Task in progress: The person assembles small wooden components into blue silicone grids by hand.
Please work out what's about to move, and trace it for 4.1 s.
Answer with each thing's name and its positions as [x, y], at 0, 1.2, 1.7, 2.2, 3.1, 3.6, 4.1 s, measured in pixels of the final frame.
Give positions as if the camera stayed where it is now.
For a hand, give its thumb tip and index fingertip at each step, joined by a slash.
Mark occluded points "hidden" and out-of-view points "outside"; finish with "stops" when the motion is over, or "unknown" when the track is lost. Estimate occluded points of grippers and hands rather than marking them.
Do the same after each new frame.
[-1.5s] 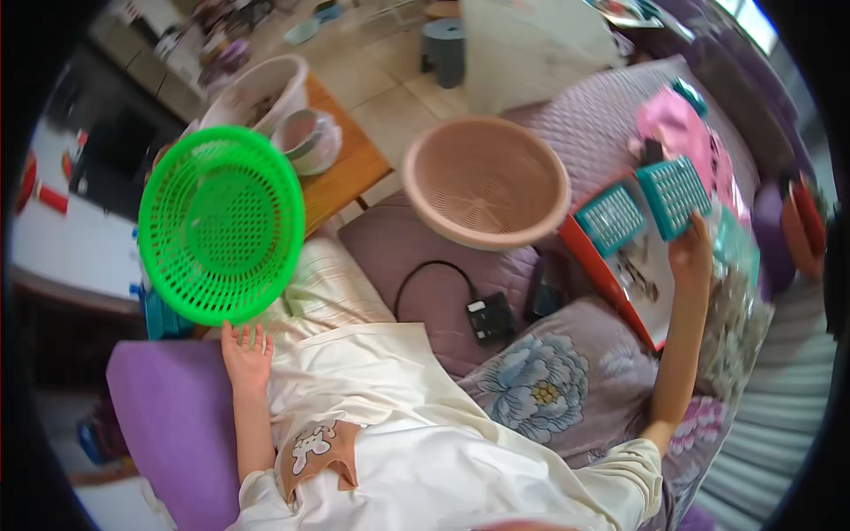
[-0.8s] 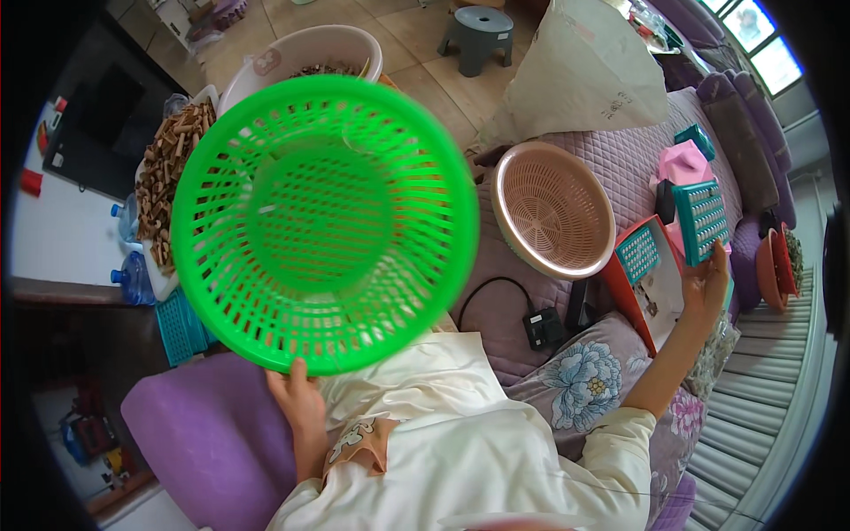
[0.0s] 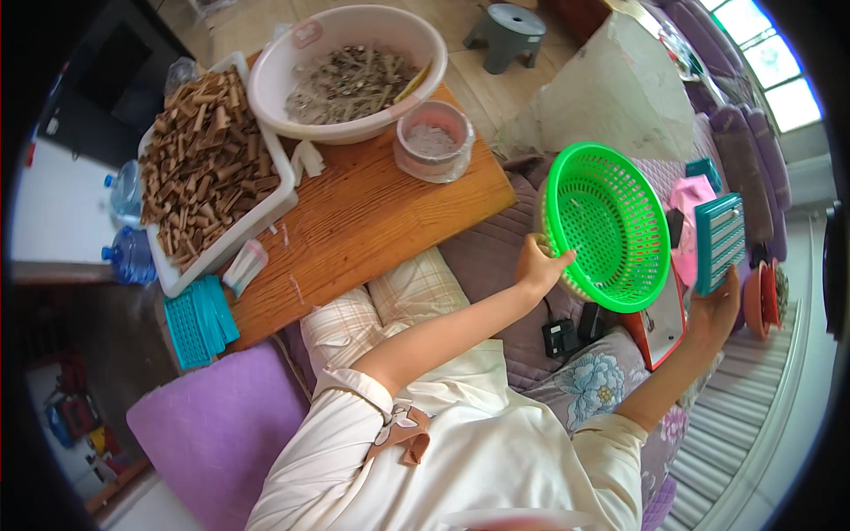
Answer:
teal grid tray: [720, 243] [361, 247] [357, 248] [350, 250] [376, 259] [385, 302] [372, 265]
teal grid tray: [187, 329] [188, 317] [193, 331] [285, 303] [364, 252] [380, 299] [363, 256]
left hand: [570, 254]/[542, 238] [202, 314]/[187, 314] [199, 344]/[195, 349] [259, 310]/[254, 311] [349, 248]/[334, 241] [369, 309]/[349, 295] [355, 289]/[319, 242]
right hand: [731, 272]/[728, 254] [378, 248]/[378, 235] [382, 256]/[380, 242] [383, 249]/[373, 229] [377, 281]/[377, 283] [395, 320]/[389, 319] [371, 278]/[353, 274]

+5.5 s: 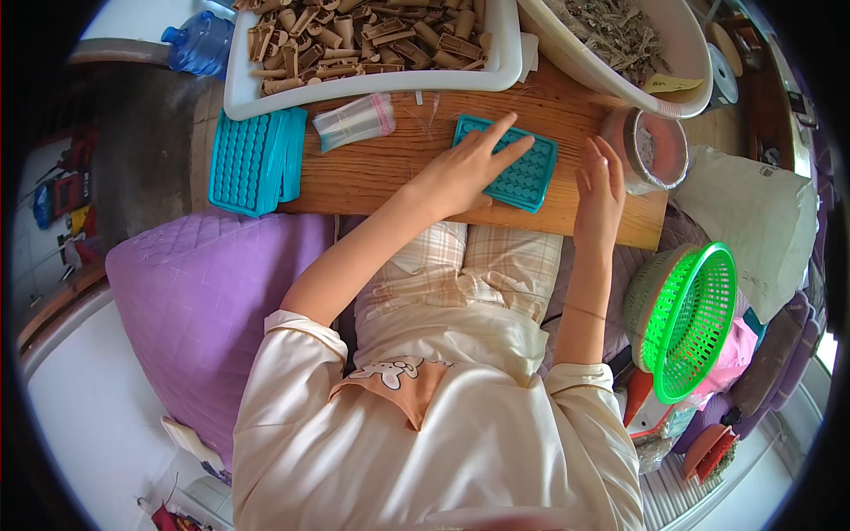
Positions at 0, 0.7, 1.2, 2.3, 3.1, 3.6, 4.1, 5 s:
teal grid tray: [506, 162] [269, 175] [253, 155] [238, 165] stops
thin clear plastic strip: [410, 183] [410, 183] [410, 183] [410, 183] [418, 218] hidden hidden hidden
thin clear plastic strip: [432, 112] [432, 112] [432, 112] [432, 112] [432, 112] [432, 110] [417, 118] [401, 123]
left hand: [487, 187]/[526, 150] [290, 225]/[248, 166] [272, 160]/[222, 133] [376, 223]/[381, 206] [415, 219]/[418, 210] [432, 129]/[419, 121] [408, 127]/[402, 128] [402, 140]/[394, 133]
right hand: [602, 158]/[595, 142] [615, 202]/[614, 195] [613, 202]/[613, 196] [607, 202]/[608, 194] [606, 200]/[604, 192] [602, 200]/[600, 192] [602, 201]/[597, 194] [600, 201]/[594, 197]

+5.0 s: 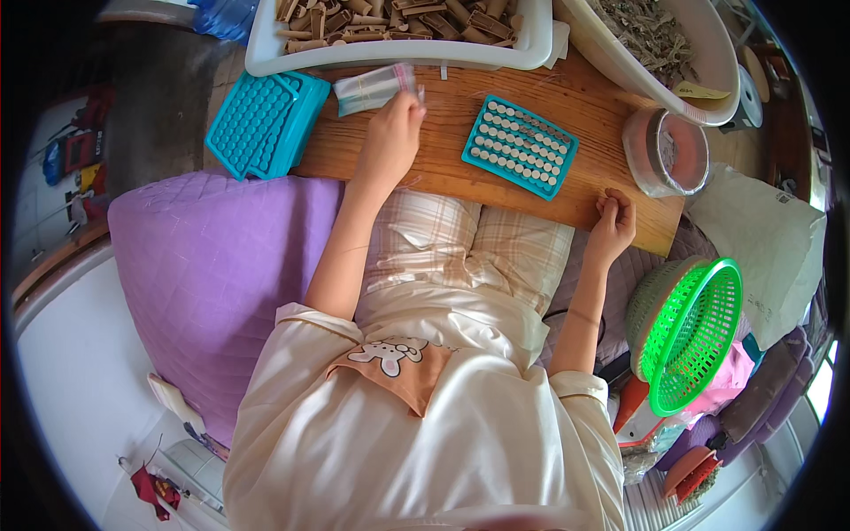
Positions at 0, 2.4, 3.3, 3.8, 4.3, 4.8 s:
left hand: [419, 113]/[413, 106] [48, 197]/[60, 175] [346, 219]/[347, 218] [360, 208]/[356, 203] [390, 170]/[379, 151] [374, 131]/[365, 113]

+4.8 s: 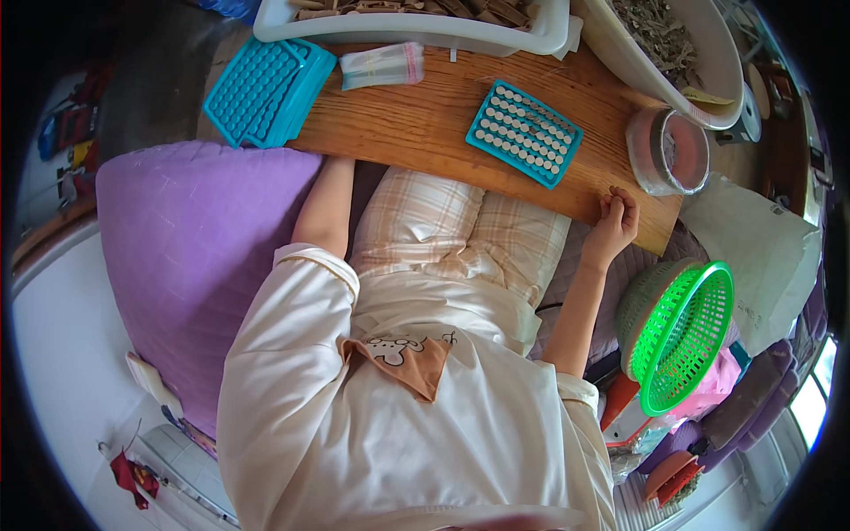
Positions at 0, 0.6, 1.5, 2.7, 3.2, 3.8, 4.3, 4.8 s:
left hand: [371, 114]/[364, 95] [367, 138]/[360, 121] [457, 263]/[463, 247] [452, 248]/[461, 238] [466, 217]/[479, 201] [490, 180]/[490, 159] [500, 248]/[492, 235] unknown
right hand: [618, 197]/[616, 190] [539, 218]/[536, 212] [585, 242]/[586, 239] [769, 259]/[763, 226] [666, 247]/[661, 232] [627, 233]/[622, 224] [602, 235]/[599, 228] [598, 227]/[591, 219]

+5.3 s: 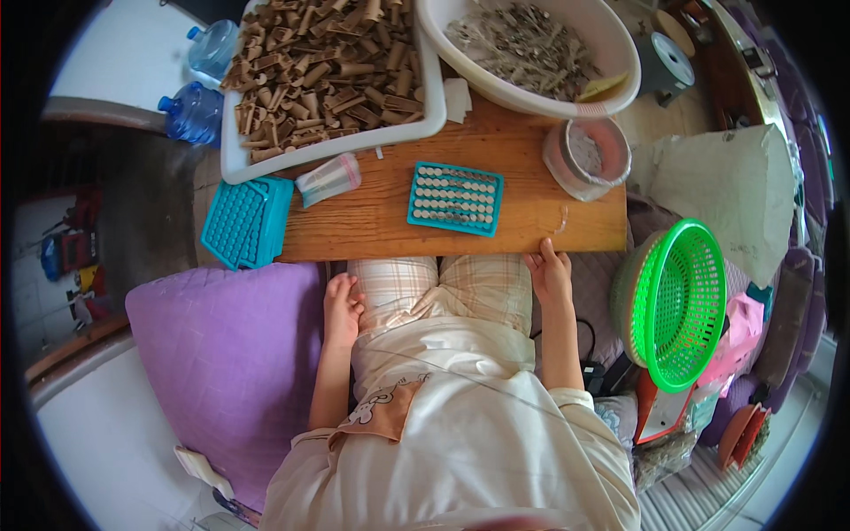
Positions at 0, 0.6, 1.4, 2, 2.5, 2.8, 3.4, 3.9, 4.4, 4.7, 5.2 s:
small brown half-cylinder shell: hidden hidden [400, 93] [362, 76] [385, 144] [382, 219] [380, 260] [392, 233] [402, 242] [405, 236] [404, 235]
small clear and metal insert: hidden hidden hidden hidden [508, 52] [416, 207] [422, 250] [413, 242] [408, 250] [408, 238] [403, 232]
left hand: [340, 276]/[343, 270] [316, 245]/[320, 252] [397, 102]/[393, 89] [363, 70]/[365, 71] [427, 129]/[412, 108] [431, 218]/[416, 188] [418, 265]/[407, 238] [371, 246]/[390, 206] [388, 260]/[401, 216] [391, 233]/[408, 199] [388, 239]/[394, 206]
right hand: [548, 239]/[542, 236] [558, 237]/[554, 232] [558, 39]/[551, 35] outside [527, 33]/[507, 54] [424, 208]/[427, 196] [434, 263]/[428, 237] [419, 253]/[430, 249] [418, 260]/[425, 257] [425, 258]/[416, 244] [435, 246]/[440, 232]

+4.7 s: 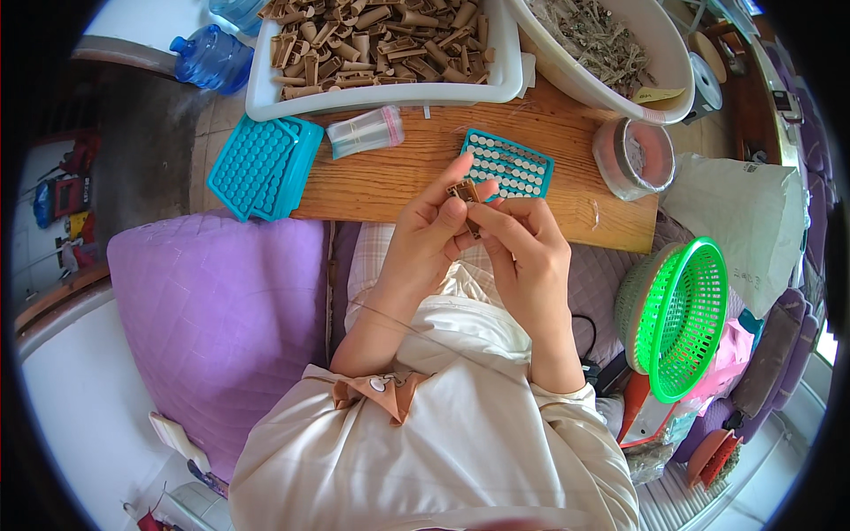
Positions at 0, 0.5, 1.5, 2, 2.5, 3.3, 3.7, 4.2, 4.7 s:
small brown half-cylinder shell: [466, 203] [466, 201] [476, 196] [448, 186] [427, 184] stops
small clear and metal insert: [469, 206] [464, 198] [479, 198] [448, 186] [427, 184] stops
left hand: [454, 197]/[468, 163] [456, 202]/[460, 167] [473, 201]/[477, 175] [405, 178]/[412, 154] [420, 175]/[426, 153] [427, 179]/[434, 155] [427, 180]/[431, 153] [421, 177]/[427, 153] [428, 181]/[433, 163]
right hand: [486, 230]/[481, 213] [493, 219]/[502, 205] [487, 206]/[487, 172] [746, 495]/[732, 516] outside unknown

